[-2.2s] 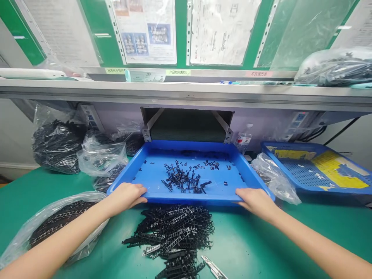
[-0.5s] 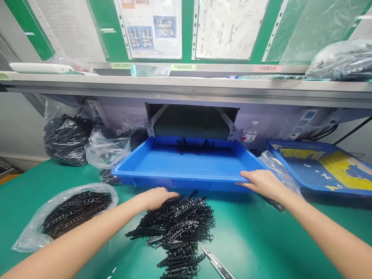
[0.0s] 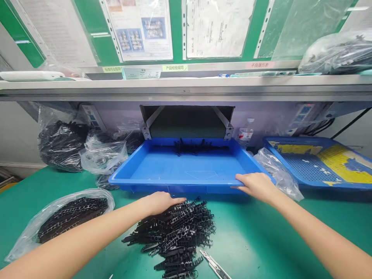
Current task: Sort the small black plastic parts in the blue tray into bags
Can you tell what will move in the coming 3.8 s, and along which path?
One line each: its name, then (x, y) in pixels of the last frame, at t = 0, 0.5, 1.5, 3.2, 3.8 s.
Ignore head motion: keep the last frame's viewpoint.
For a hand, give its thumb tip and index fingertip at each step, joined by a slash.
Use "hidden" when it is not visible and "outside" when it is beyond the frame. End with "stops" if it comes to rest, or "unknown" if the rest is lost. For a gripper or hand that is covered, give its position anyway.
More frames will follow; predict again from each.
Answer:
pile of long black plastic strips: (176, 231) (177, 237) (177, 236) (176, 209) (176, 209)
left hand: (162, 201)/(185, 200) (159, 206)/(184, 205) (151, 208)/(171, 212) (175, 168)/(178, 171) (180, 163)/(178, 163)
right hand: (236, 185)/(241, 186) (239, 194)/(240, 196) (233, 199)/(240, 200) (216, 162)/(217, 167) (205, 157)/(206, 157)

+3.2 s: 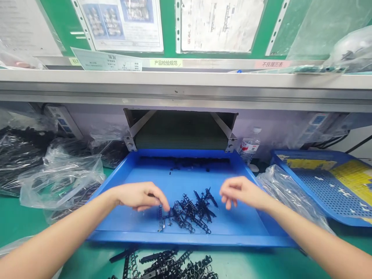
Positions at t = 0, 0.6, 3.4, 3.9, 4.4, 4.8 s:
heap of small black plastic parts: (198, 163) (198, 163) (198, 163) (198, 163) (198, 163) (211, 161)
left hand: (162, 200)/(166, 202) (172, 182)/(168, 183) unknown
right hand: (219, 188)/(219, 195) (203, 173)/(203, 172) (185, 181)/(186, 182) (181, 172)/(181, 173) (170, 182)/(165, 179) (186, 166)/(183, 162)

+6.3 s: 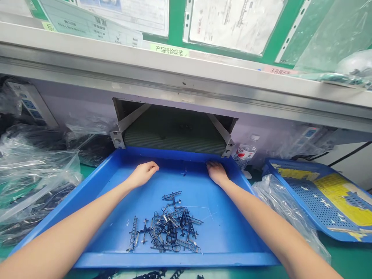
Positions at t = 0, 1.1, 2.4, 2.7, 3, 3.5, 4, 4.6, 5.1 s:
heap of small black plastic parts: (218, 168) (222, 175) stops
handful of small black plastic pieces: hidden hidden (154, 176) (174, 182) (173, 186) (170, 189) (172, 189) (174, 186) (175, 187)
left hand: (158, 168)/(157, 172) (152, 170)/(151, 176) (163, 181)/(160, 183) (187, 184)/(179, 185) (181, 171)/(180, 185) (178, 180)/(182, 183) (180, 181)/(180, 187) (177, 190)/(185, 184) (182, 180)/(182, 184)
right hand: (201, 170)/(200, 166) (217, 172)/(217, 168) (191, 202)/(189, 205) (175, 174)/(174, 183) (180, 176)/(178, 185) (182, 177)/(178, 185) (178, 176)/(178, 186) (176, 177)/(178, 185) (176, 178)/(176, 185)

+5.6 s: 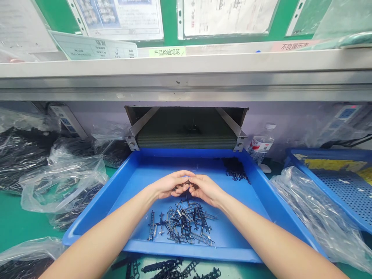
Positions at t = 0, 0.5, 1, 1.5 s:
left hand: (192, 179)/(194, 178) (194, 180)/(196, 180) (185, 172)/(192, 177) (187, 175)/(190, 173)

